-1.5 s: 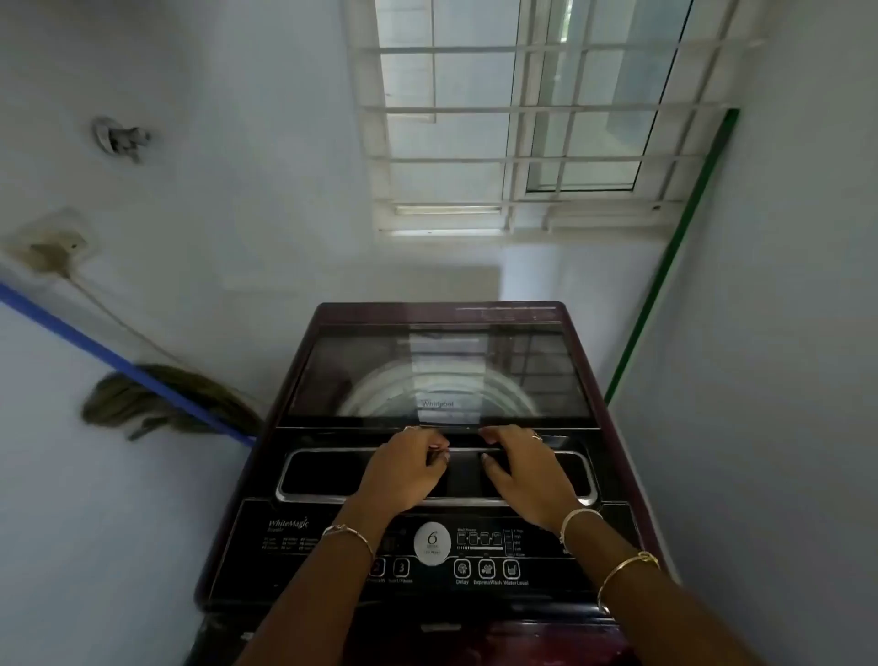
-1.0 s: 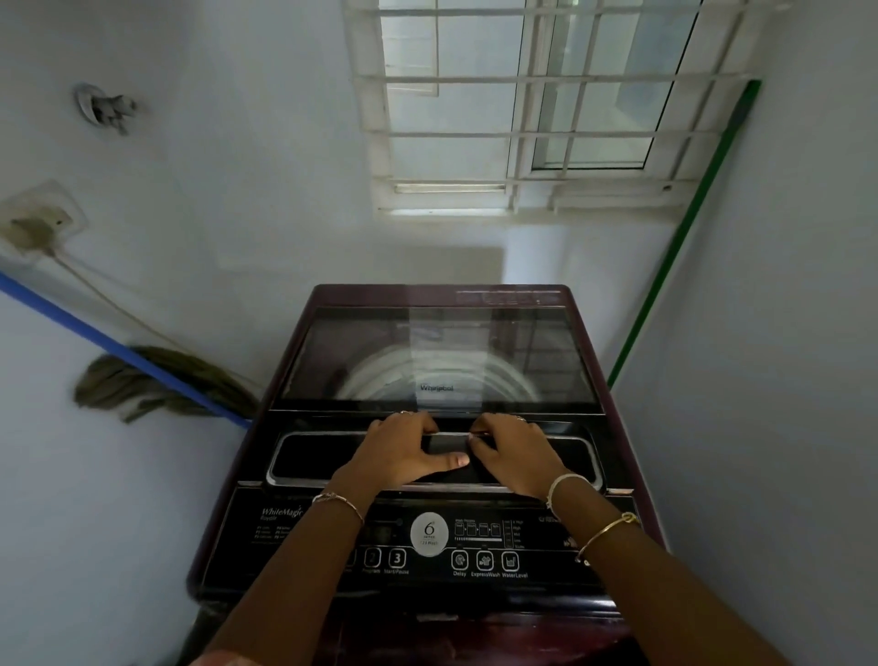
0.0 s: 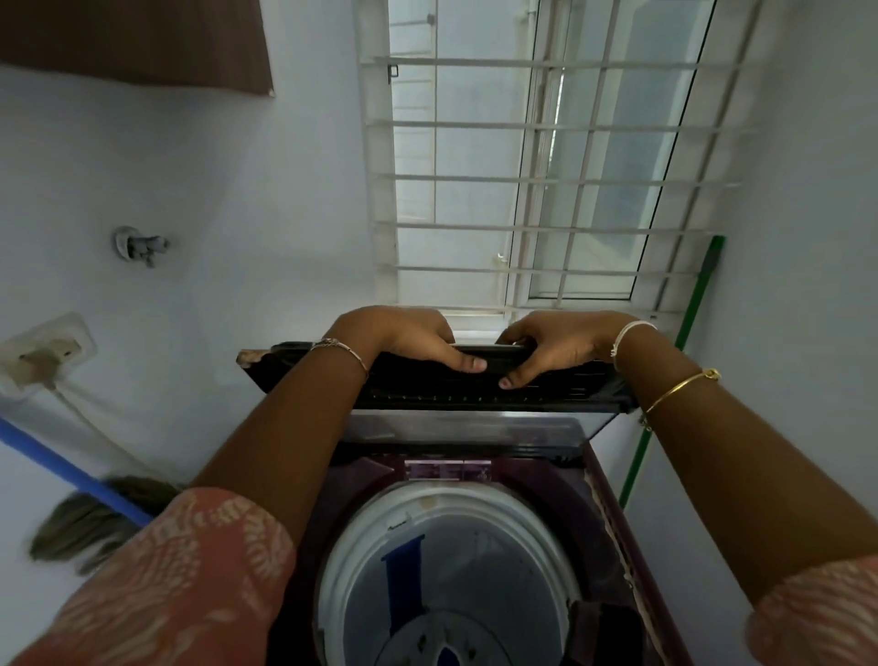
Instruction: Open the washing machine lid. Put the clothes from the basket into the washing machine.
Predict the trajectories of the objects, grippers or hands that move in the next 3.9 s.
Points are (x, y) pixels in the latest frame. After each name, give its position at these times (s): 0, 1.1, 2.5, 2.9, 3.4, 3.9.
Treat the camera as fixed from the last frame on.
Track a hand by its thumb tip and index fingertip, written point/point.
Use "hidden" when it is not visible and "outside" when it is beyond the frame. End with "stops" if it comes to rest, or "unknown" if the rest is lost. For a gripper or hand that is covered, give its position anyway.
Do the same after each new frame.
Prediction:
glass washing machine lid with black handle: (439, 398) (452, 346) (450, 352) (447, 351) (509, 341) (509, 341)
left hand: (485, 364)/(447, 371) (462, 274)/(451, 245) (454, 285)/(439, 250) (460, 313)/(444, 277) (538, 559)/(523, 525) outside
right hand: (499, 386)/(494, 365) (485, 282)/(497, 254) (473, 293)/(481, 255) (472, 341)/(479, 292) (555, 612)/(577, 536) outside

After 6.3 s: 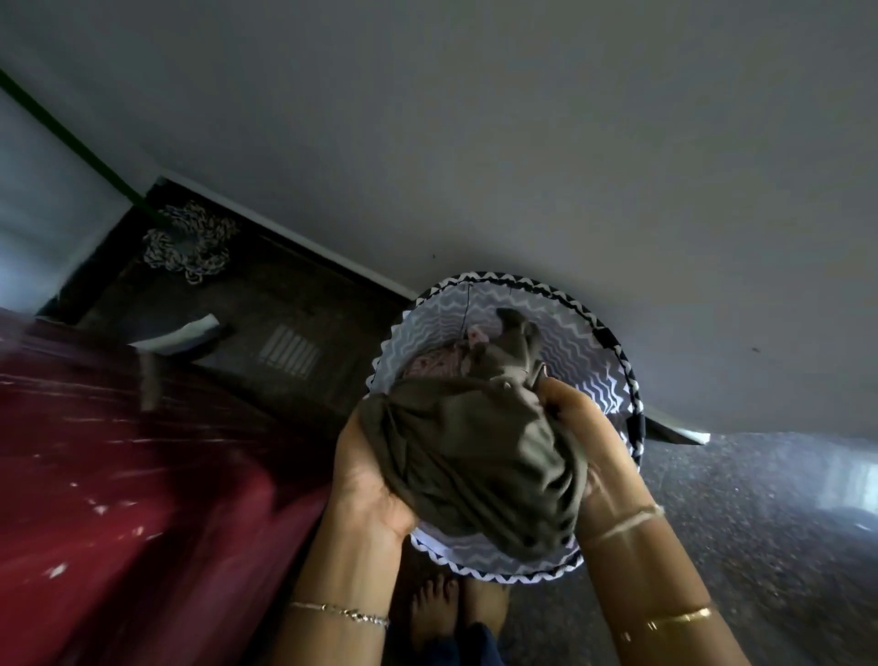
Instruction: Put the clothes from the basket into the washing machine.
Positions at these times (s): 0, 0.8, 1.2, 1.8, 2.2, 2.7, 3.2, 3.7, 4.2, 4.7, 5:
olive green garment: (477, 450) (515, 330) hidden hidden outside outside stops
pink striped garment with red dots: (439, 361) (439, 361) (439, 361) (439, 361) (439, 361) (439, 361) (439, 361) (439, 361) (439, 361) (462, 392) (480, 389)
left hand: (392, 387)/(453, 379) (399, 247)/(546, 239) unknown
right hand: (515, 389)/(495, 390) (666, 421)/(737, 269) unknown

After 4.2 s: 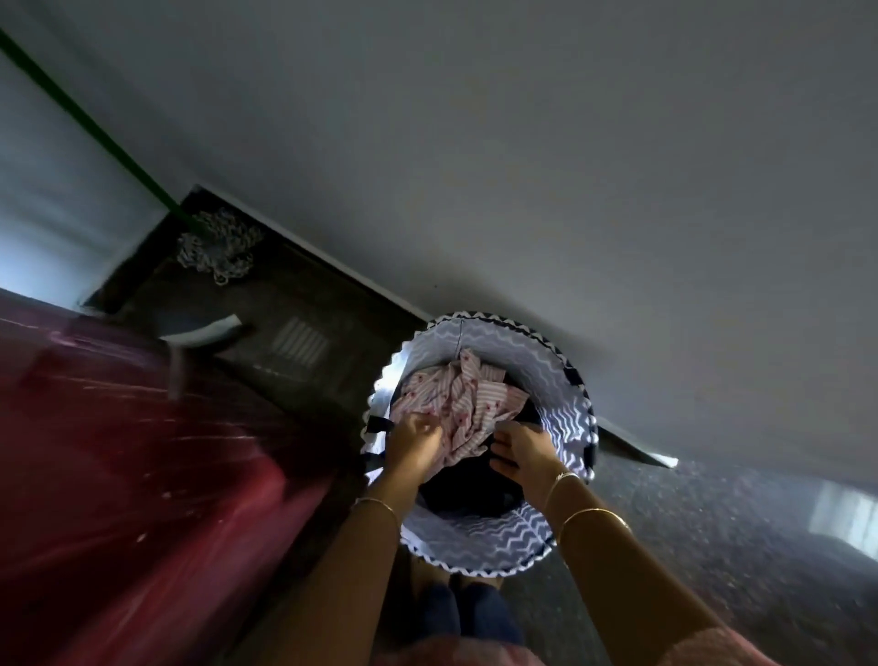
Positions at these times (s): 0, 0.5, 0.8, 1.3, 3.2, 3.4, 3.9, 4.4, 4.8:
pink striped garment with red dots: (460, 401) (451, 400) (464, 402) (468, 458) outside outside outside hidden hidden
left hand: (446, 425)/(447, 430) (436, 426)/(417, 424) (443, 405)/(434, 395) (352, 420)/(406, 403) unknown
right hand: (497, 429)/(495, 432) (458, 419)/(465, 416) (490, 407)/(477, 414) (513, 476)/(470, 472) unknown

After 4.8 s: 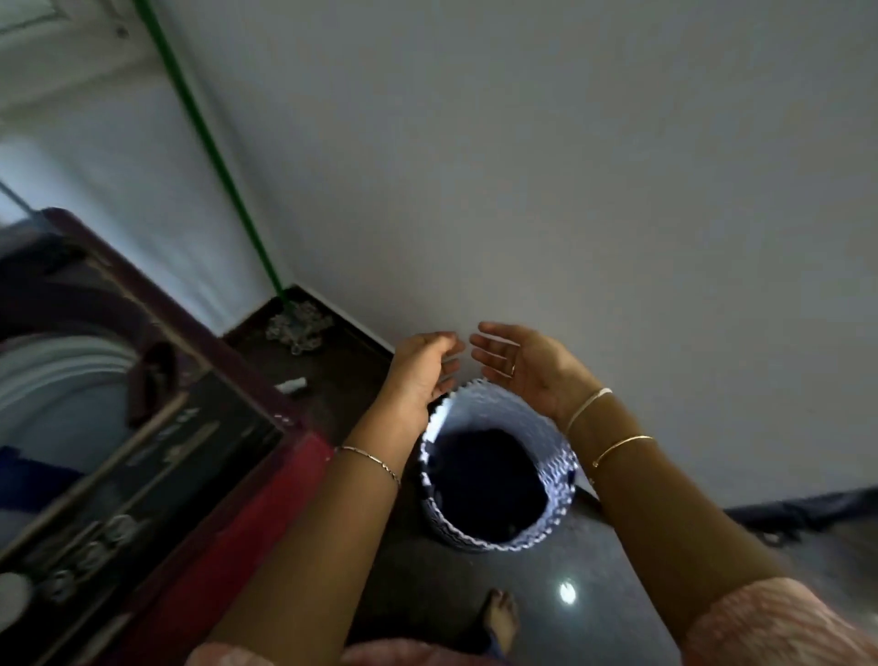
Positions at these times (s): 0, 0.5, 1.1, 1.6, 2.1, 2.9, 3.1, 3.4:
dark navy garment: (487, 483) (487, 483) (486, 477) (486, 471) (498, 425) (505, 428) (460, 466) (195, 534)
left hand: (452, 338)/(459, 336) (491, 417)/(494, 417) (472, 467)/(446, 464) (473, 471)/(451, 487) (509, 426)/(519, 436) (439, 488)/(454, 512) (328, 541)/(368, 589) outside/(50, 559)
right hand: (493, 331)/(475, 328) (551, 426)/(543, 427) (492, 471)/(490, 464) (501, 458)/(496, 461) (508, 451)/(493, 452) (559, 411)/(539, 424) (556, 393)/(537, 398) (413, 347)/(349, 320)

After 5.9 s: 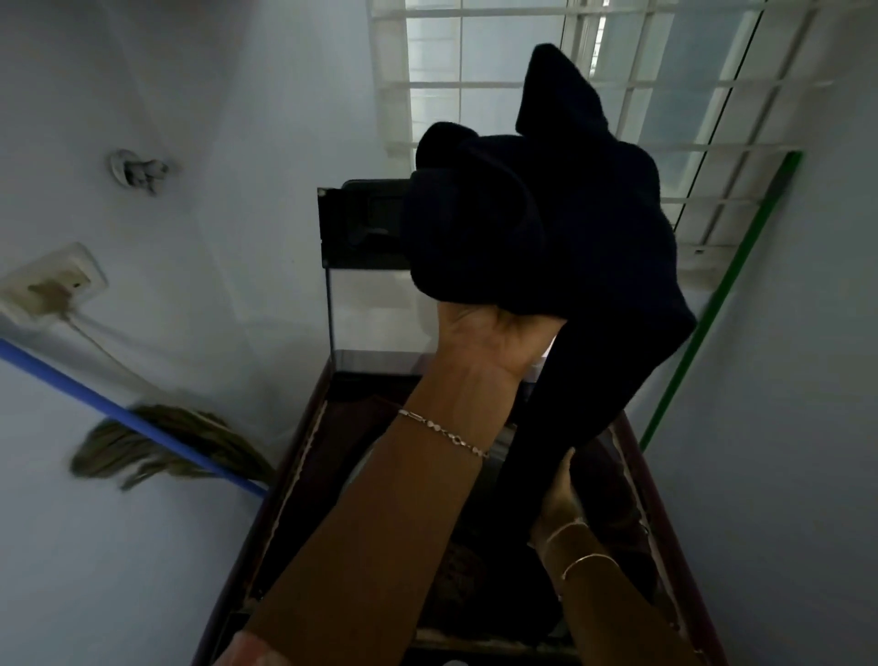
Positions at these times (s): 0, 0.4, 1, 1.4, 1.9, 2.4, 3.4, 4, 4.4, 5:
dark navy garment: hidden (478, 302) (456, 370) (464, 379) (486, 339) (565, 228) (467, 385) (459, 427) (453, 407) (473, 506)

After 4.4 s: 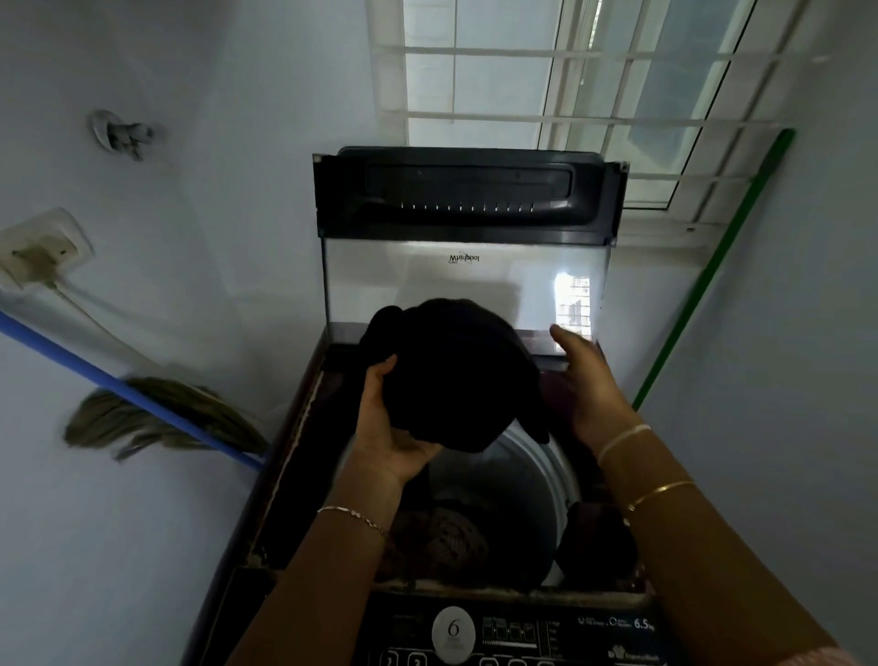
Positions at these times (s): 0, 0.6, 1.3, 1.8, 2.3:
dark navy garment: (453, 373) (470, 471) (501, 514) (501, 514) hidden
left hand: (407, 357)/(442, 359) (452, 462)/(455, 469) (489, 438)/(493, 444) outside outside
right hand: (547, 326)/(534, 334) (494, 449)/(488, 458) (533, 443)/(525, 441) outside outside

